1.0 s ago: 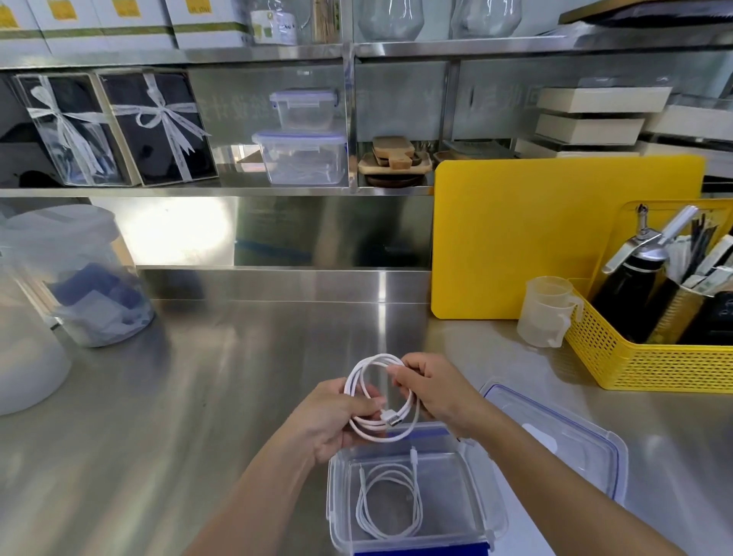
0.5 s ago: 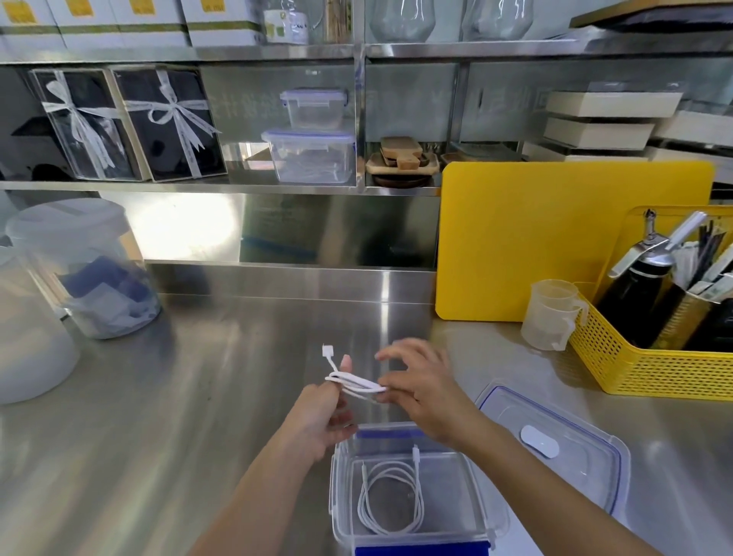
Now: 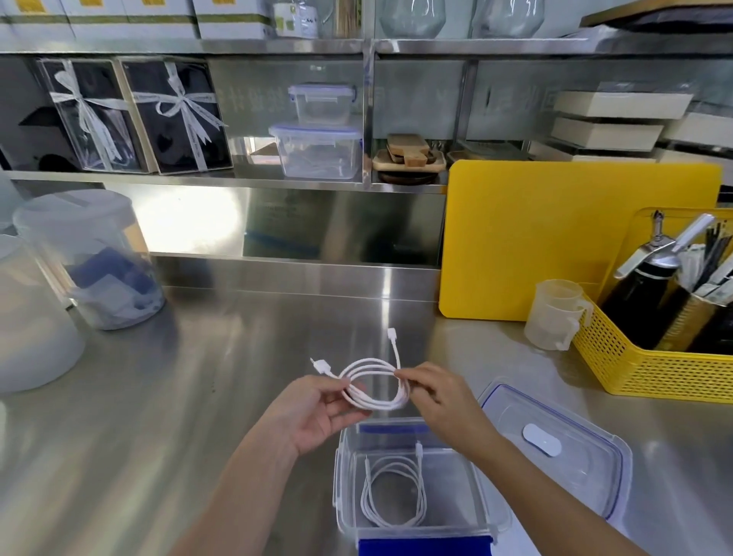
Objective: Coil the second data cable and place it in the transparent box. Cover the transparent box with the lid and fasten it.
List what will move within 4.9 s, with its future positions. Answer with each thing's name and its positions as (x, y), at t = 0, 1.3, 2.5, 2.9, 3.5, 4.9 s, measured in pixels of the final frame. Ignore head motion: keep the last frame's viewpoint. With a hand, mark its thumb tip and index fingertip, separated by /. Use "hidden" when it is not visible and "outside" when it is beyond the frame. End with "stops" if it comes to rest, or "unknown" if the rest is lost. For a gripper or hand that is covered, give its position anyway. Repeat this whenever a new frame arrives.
white USB data cable: (372, 383) (379, 431) (449, 491) (453, 501) (453, 486) (453, 486)
clear lid with blue seal: (552, 447) (552, 447) (552, 447) (552, 447) (552, 447) (465, 342)
left hand: (351, 388)/(358, 389) (373, 402)/(380, 411) (427, 463)/(419, 462) (429, 458)/(423, 443) (465, 405)/(446, 393) (389, 354)/(392, 335)
right hand: (408, 381)/(391, 373) (390, 402)/(399, 411) (456, 444)/(453, 433) (457, 456)/(452, 433) (475, 421)/(470, 403) (532, 371)/(535, 369)

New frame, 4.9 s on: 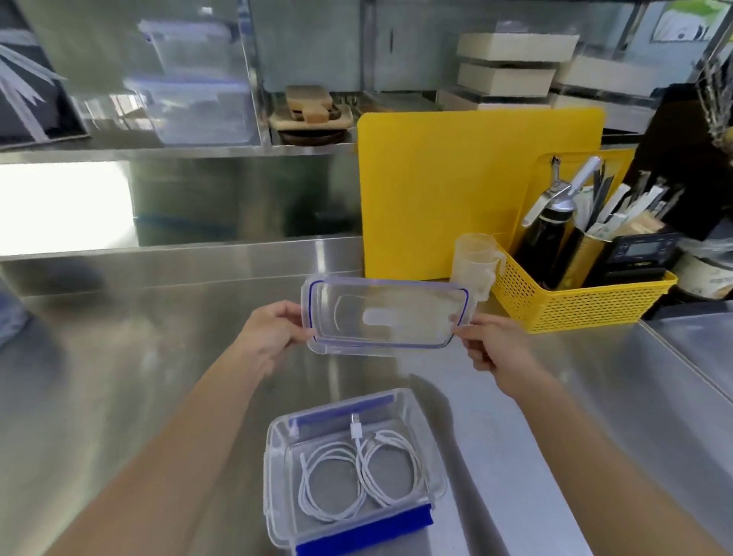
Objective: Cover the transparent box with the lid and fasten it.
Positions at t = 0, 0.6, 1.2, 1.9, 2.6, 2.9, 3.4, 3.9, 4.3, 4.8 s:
clear lid with blue seal: (387, 315) (343, 406) (351, 454) stops
left hand: (311, 339)/(311, 319) (279, 420)/(281, 397) (285, 462)/(286, 435) (276, 444)/(279, 454) (288, 401)/(303, 426) (306, 405)/(313, 420) (296, 401)/(297, 397) (361, 548)/(391, 474) (382, 533)/(384, 487) (402, 518)/(399, 472)
right hand: (456, 332)/(457, 330) (401, 376)/(402, 369) (413, 416)/(418, 410) (412, 416)/(416, 410) (409, 378)/(402, 407) (389, 379)/(386, 406) (362, 398)/(362, 391) (362, 397)/(364, 391) (364, 397)/(357, 384) (330, 402)/(338, 392)

